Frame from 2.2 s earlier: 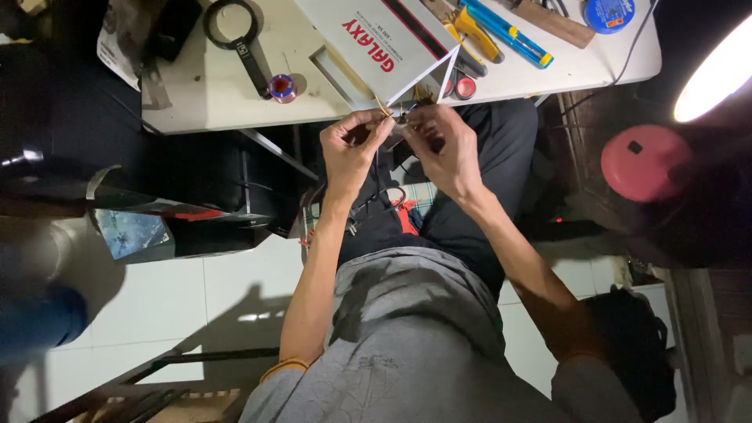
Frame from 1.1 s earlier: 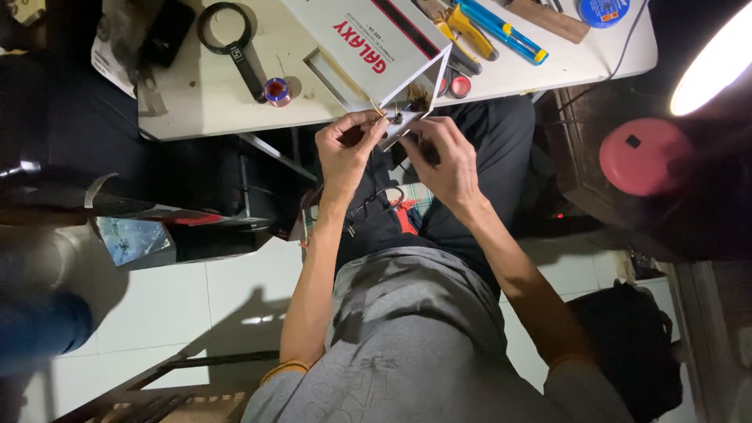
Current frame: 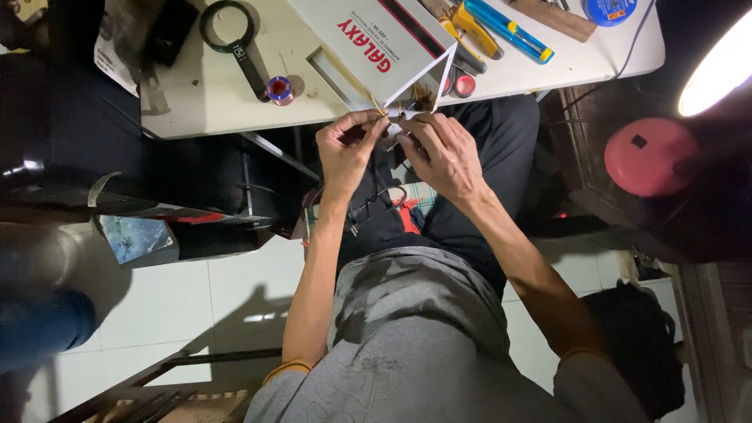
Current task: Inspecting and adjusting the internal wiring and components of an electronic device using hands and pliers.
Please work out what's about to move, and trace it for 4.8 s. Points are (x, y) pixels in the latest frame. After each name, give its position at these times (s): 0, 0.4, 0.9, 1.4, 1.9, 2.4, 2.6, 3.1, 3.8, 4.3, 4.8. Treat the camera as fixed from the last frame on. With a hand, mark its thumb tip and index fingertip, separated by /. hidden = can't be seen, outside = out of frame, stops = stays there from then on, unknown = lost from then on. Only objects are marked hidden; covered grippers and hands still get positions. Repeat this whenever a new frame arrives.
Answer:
right hand: (399, 135)/(401, 124) (397, 133)/(398, 132) (406, 130)/(416, 120) (403, 133)/(399, 124) (404, 123)/(400, 130) (405, 136)/(408, 129) (404, 132)/(403, 126) (404, 127)/(407, 126) (403, 126)/(405, 135) (403, 134)/(408, 117) (411, 130)/(403, 132)

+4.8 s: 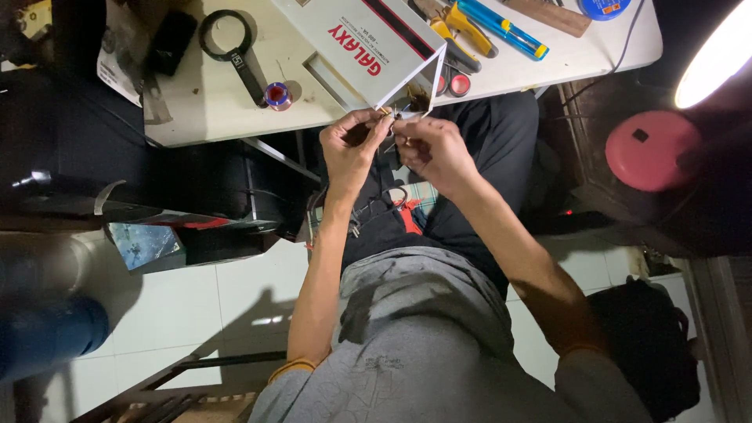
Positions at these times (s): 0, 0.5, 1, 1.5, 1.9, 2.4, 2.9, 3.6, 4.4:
left hand: (392, 120)/(388, 118) (393, 120)/(390, 116) (395, 118)/(392, 116) (395, 119)/(391, 117) (394, 117)/(391, 113) (396, 117)/(393, 114) (389, 129)/(387, 123) (393, 130)/(388, 128) (387, 134)/(383, 127)
right hand: (406, 130)/(398, 133) (397, 137)/(404, 121) (404, 124)/(401, 132) (403, 132)/(402, 125) (404, 127)/(401, 130) (401, 124)/(402, 119) (398, 125)/(399, 127) (399, 126)/(400, 128) (393, 125)/(386, 121)

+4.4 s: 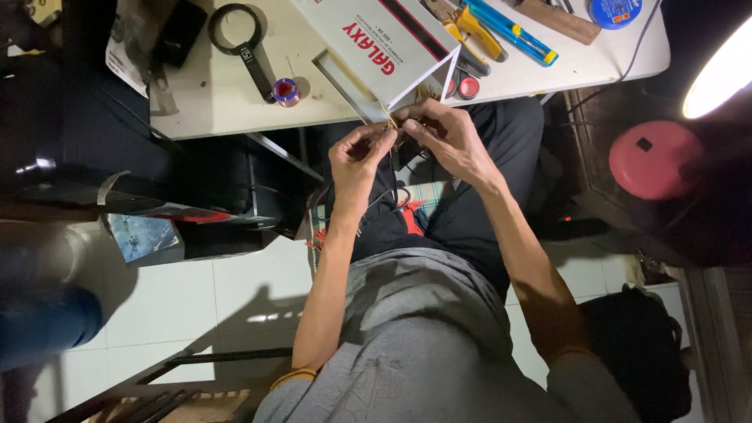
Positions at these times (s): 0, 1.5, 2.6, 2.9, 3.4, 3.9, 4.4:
thin yellow and white device wires: (391, 121) (397, 123) (396, 124) (403, 125) (399, 122) (400, 123) (409, 119)
right hand: (403, 124)/(397, 120) (403, 126)/(404, 133) (406, 136)/(404, 128) (408, 133)/(407, 128) (405, 122)/(404, 125) (394, 144)/(404, 135) (416, 137)/(415, 134)

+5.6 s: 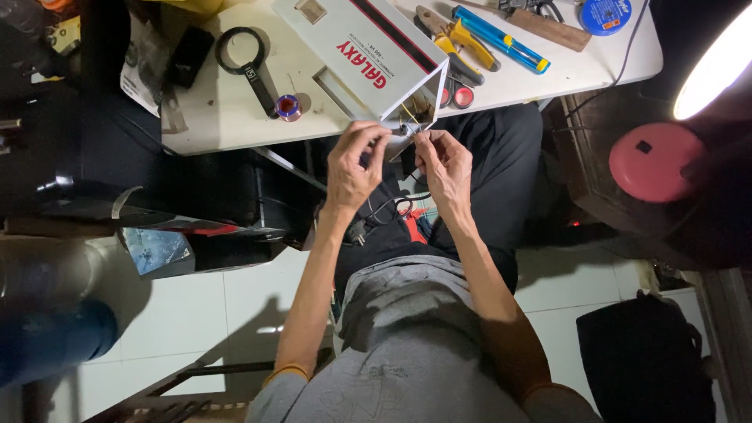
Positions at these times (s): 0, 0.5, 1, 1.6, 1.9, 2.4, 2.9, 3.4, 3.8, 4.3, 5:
thin yellow and white device wires: (415, 126) (410, 128) (412, 127) (406, 133) (403, 133) (394, 134) stops
left hand: (389, 136)/(392, 134) (406, 136)/(405, 138) (401, 146)/(396, 141) (408, 149)/(405, 143) (408, 148)/(405, 141) (399, 144)/(399, 141) (398, 145)/(401, 140) (403, 149)/(398, 142) (403, 147)/(398, 140) stops
right hand: (416, 135)/(413, 145) (412, 140)/(410, 149) (415, 137)/(409, 141) (406, 143)/(408, 140) (416, 152)/(411, 137) (404, 155)/(401, 144) (401, 136)/(402, 131) (407, 140)/(411, 141) (412, 145)/(411, 151) (416, 150)/(404, 144) (410, 153)/(406, 146)

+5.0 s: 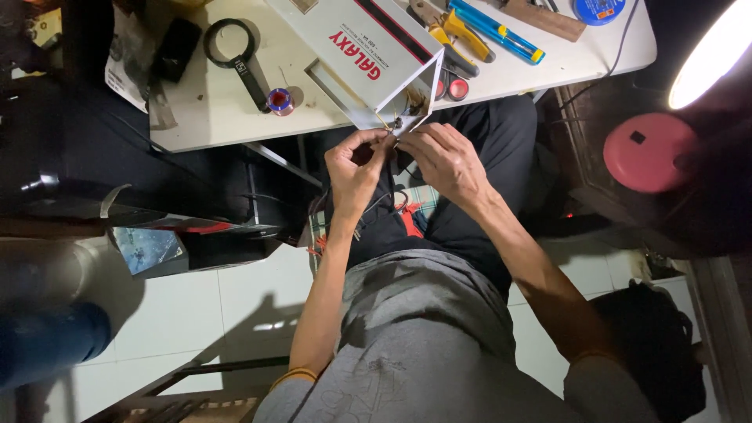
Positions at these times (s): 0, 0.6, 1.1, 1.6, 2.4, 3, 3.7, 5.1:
right hand: (405, 145)/(400, 138) (402, 146)/(403, 137) (418, 133)/(411, 147) (401, 138)/(405, 136) (403, 141)/(404, 136) (413, 149)/(408, 152) (404, 146)/(408, 143) (406, 146)/(407, 139)

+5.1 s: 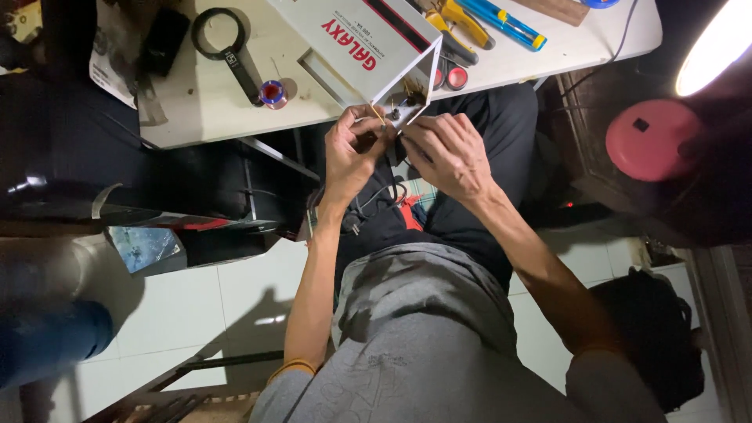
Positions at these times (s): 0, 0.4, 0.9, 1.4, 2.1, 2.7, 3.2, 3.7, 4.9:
left hand: (401, 132)/(388, 114) (398, 134)/(386, 114) (398, 132)/(386, 112) (399, 131)/(386, 112) (398, 131)/(384, 108) (394, 132)/(384, 111) (397, 127)/(380, 113) (393, 113)/(375, 104) (395, 114)/(375, 94)
right hand: (403, 139)/(403, 132) (406, 143)/(405, 145) (403, 143)/(401, 131) (401, 142)/(406, 137) (408, 135)/(404, 143) (402, 135)/(404, 129) (408, 123)/(409, 125) (416, 127)/(417, 121) (404, 116)/(406, 104)

